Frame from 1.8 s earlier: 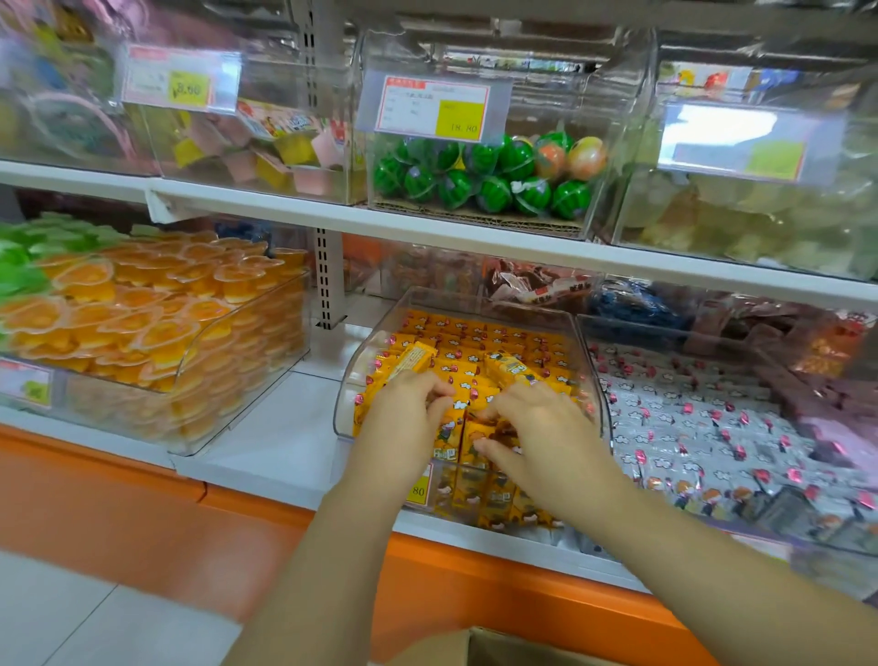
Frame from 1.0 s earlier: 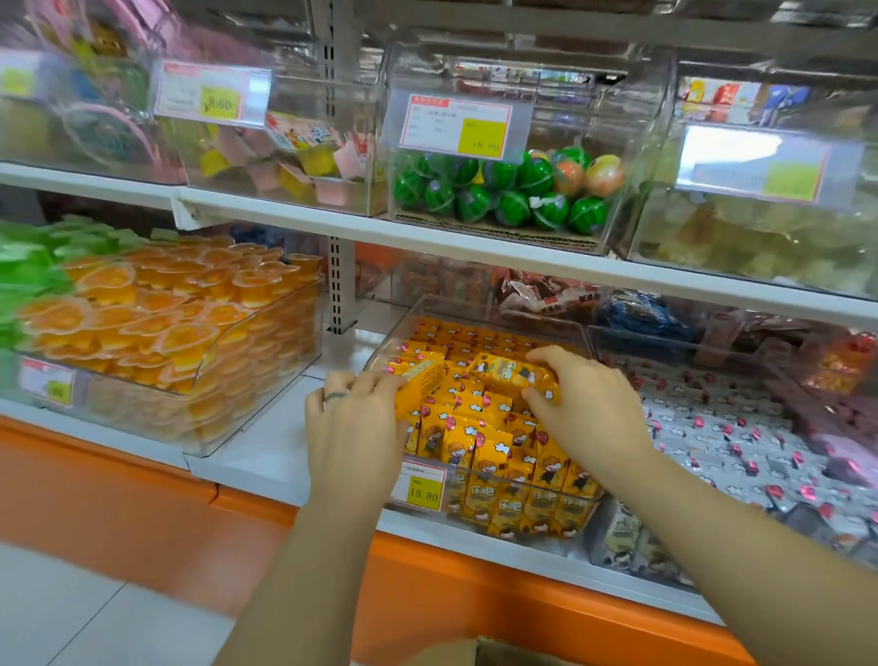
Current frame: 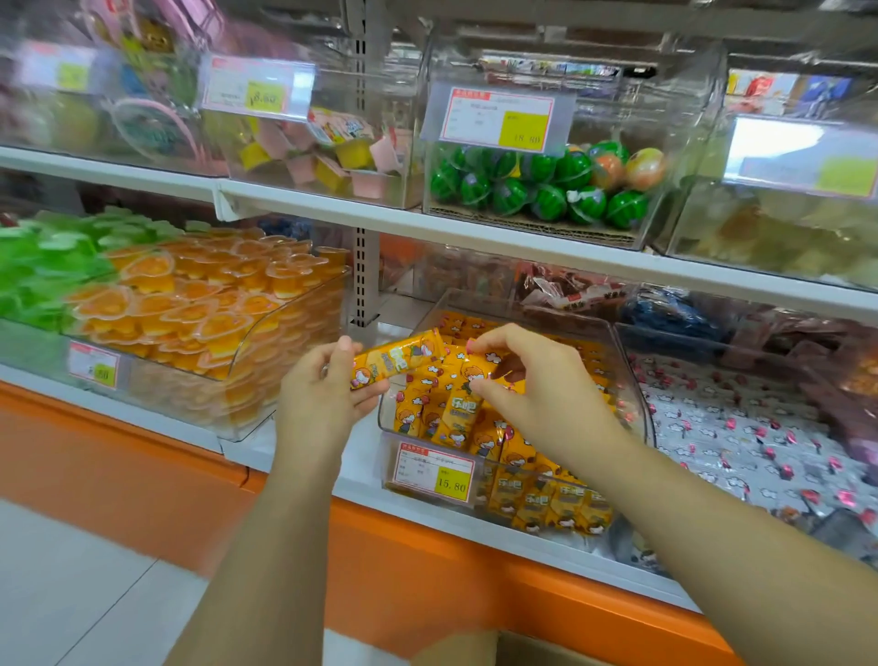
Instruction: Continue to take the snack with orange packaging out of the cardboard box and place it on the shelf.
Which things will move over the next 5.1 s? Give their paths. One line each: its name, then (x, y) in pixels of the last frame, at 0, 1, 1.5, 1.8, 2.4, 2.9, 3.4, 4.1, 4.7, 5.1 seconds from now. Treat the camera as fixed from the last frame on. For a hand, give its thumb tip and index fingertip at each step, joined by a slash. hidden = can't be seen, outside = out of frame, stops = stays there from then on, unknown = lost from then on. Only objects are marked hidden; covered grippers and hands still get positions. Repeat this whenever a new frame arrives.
orange snack packet: (395, 358) (435, 373) (430, 425) hidden hidden hidden hidden hidden hidden hidden
left hand: (341, 332)/(362, 342) (422, 390)/(420, 373) (420, 421)/(435, 392) (418, 415)/(427, 382) outside outside outside outside outside (766, 663)/(740, 576)
right hand: (468, 375)/(462, 343) (410, 353)/(434, 331) (445, 432)/(421, 403) (506, 465)/(478, 418) outside outside outside outside outside (749, 634)/(751, 594)

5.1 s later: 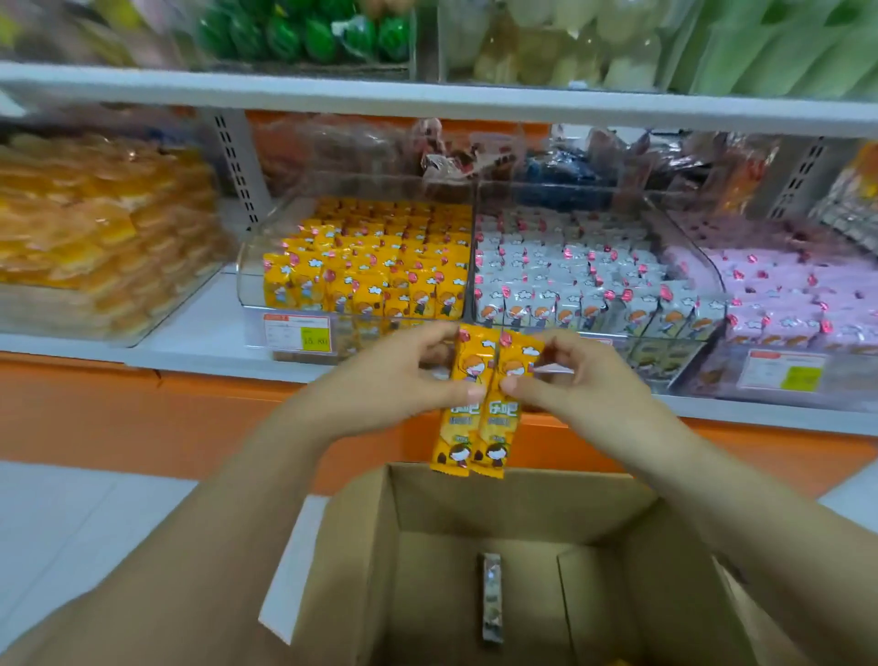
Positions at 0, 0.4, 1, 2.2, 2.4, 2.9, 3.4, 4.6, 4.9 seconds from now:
orange snack packet: (464, 401) (169, 236) (130, 244) (447, 191) (450, 204) (444, 232) (449, 271) hidden hidden
orange snack packet: (502, 405) (276, 211) (235, 262) (248, 274) (248, 274) (248, 274) (248, 274) hidden hidden
left hand: (494, 392)/(496, 346) (190, 211)/(179, 174) (147, 223)/(129, 188) (404, 238)/(413, 218) (450, 270)/(447, 254) (431, 282)/(433, 286) (416, 280)/(424, 273) (502, 547)/(510, 542) (477, 576)/(485, 568)
right hand: (498, 383)/(505, 357) (307, 208)/(323, 175) (239, 274)/(249, 268) (461, 210)/(449, 160) (457, 218)/(444, 179) (442, 234)/(432, 190) (448, 284)/(441, 264) (602, 643)/(583, 616) outside

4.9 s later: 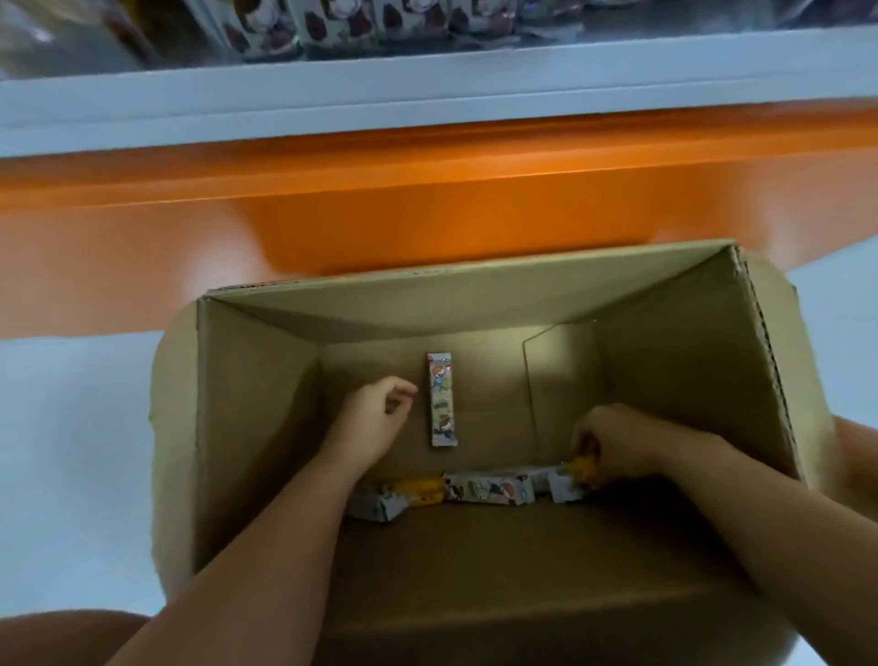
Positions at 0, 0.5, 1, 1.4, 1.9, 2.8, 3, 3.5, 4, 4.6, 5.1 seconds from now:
orange snack packet: (586, 468) (506, 413) (505, 424) (500, 426) (521, 409) hidden hidden hidden hidden hidden hidden
orange snack packet: (417, 490) (420, 499) (418, 510) (419, 483) (444, 398) hidden hidden hidden hidden hidden hidden
left hand: (407, 397)/(418, 384) (411, 501)/(412, 473) (413, 519)/(409, 485) (418, 499)/(418, 465) (447, 364)/(461, 342) unknown
right hand: (578, 482)/(574, 462) (513, 391)/(504, 358) (510, 402)/(503, 371) (506, 398)/(495, 368) (545, 343)/(527, 306) unknown

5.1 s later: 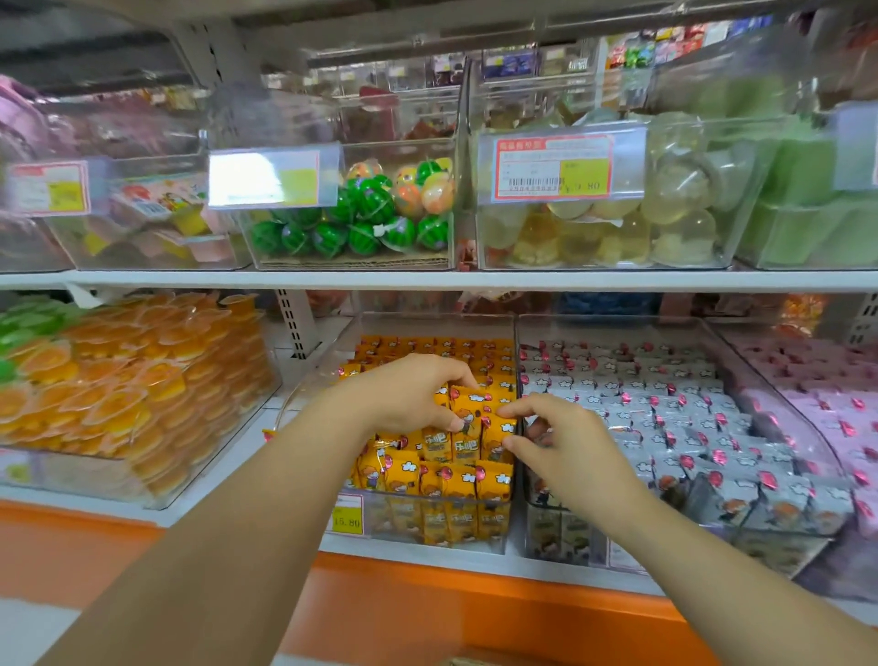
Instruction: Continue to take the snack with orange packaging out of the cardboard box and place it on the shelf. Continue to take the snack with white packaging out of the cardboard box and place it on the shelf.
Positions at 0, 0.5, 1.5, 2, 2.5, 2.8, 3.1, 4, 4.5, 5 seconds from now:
orange snack packet: (466, 427) (464, 426) (440, 406) stops
left hand: (465, 418)/(478, 385) (463, 415)/(474, 382) (486, 550)/(523, 529) outside outside outside outside outside outside outside
right hand: (503, 432)/(491, 404) (500, 432)/(488, 402) (634, 657)/(611, 625) outside outside outside outside outside outside outside

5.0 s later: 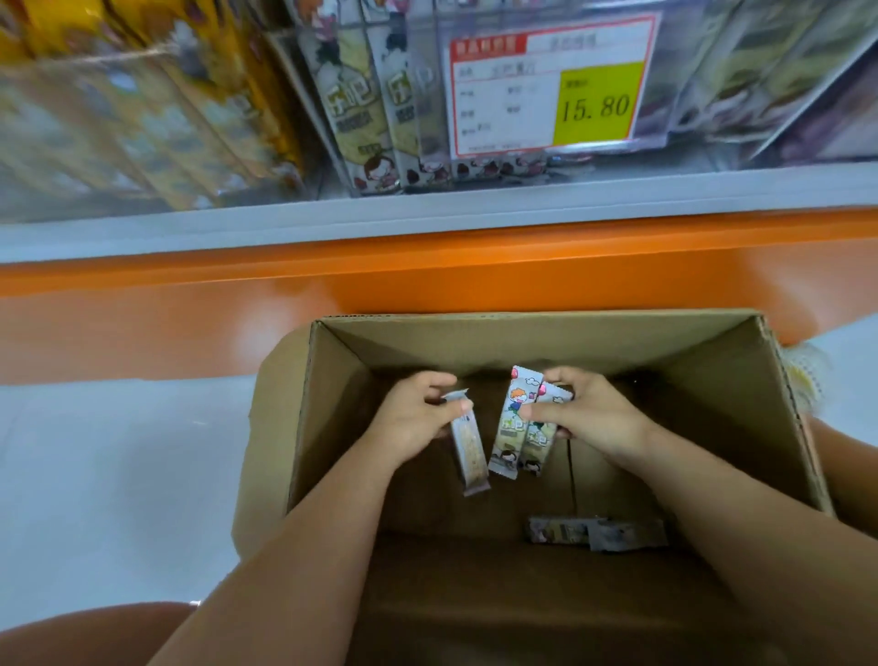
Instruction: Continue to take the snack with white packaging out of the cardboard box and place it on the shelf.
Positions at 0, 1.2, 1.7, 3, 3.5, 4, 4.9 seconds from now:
white snack packet: (514, 422) (447, 364) (382, 296) outside outside outside outside
white snack packet: (543, 430) hidden hidden outside outside outside outside
white snack packet: (466, 441) hidden hidden outside outside outside outside
right hand: (516, 412)/(526, 384) (413, 415)/(401, 227) (361, 266)/(387, 104) outside outside (655, 42)/outside (594, 485)/(581, 453)

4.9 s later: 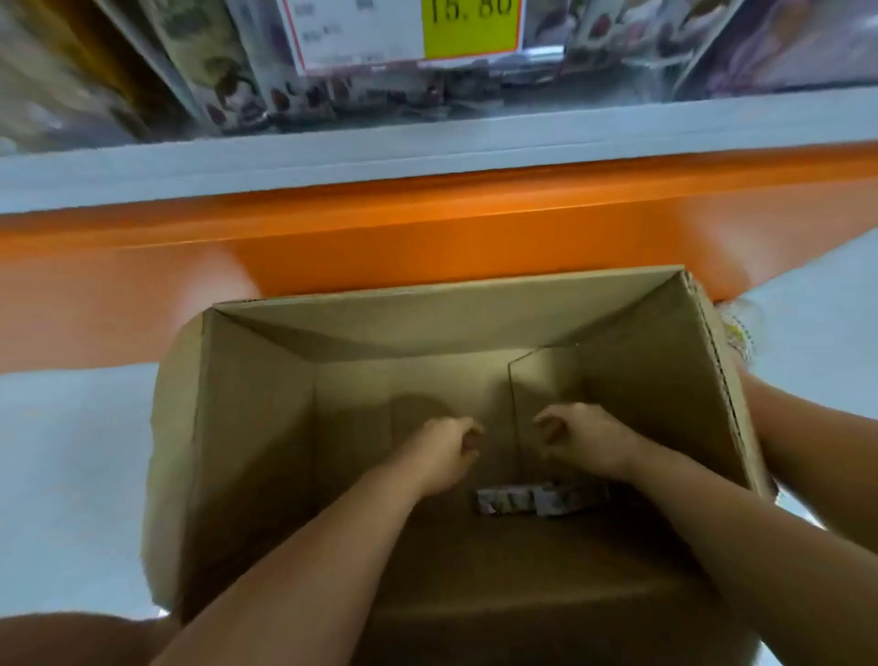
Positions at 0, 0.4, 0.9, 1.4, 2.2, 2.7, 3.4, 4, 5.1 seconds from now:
white snack packet: (509, 500) (508, 501) (514, 527) (478, 474) hidden hidden hidden hidden outside
white snack packet: (571, 497) (548, 505) (566, 507) (509, 447) hidden hidden hidden hidden outside
left hand: (476, 447)/(483, 423) (493, 505)/(490, 488) (495, 538)/(483, 510) (472, 479)/(474, 459) (297, 495)/(360, 360) unknown
right hand: (539, 450)/(528, 418) (546, 518)/(528, 493) (546, 499)/(546, 490) (541, 460)/(517, 415) (534, 398)/(472, 210) unknown

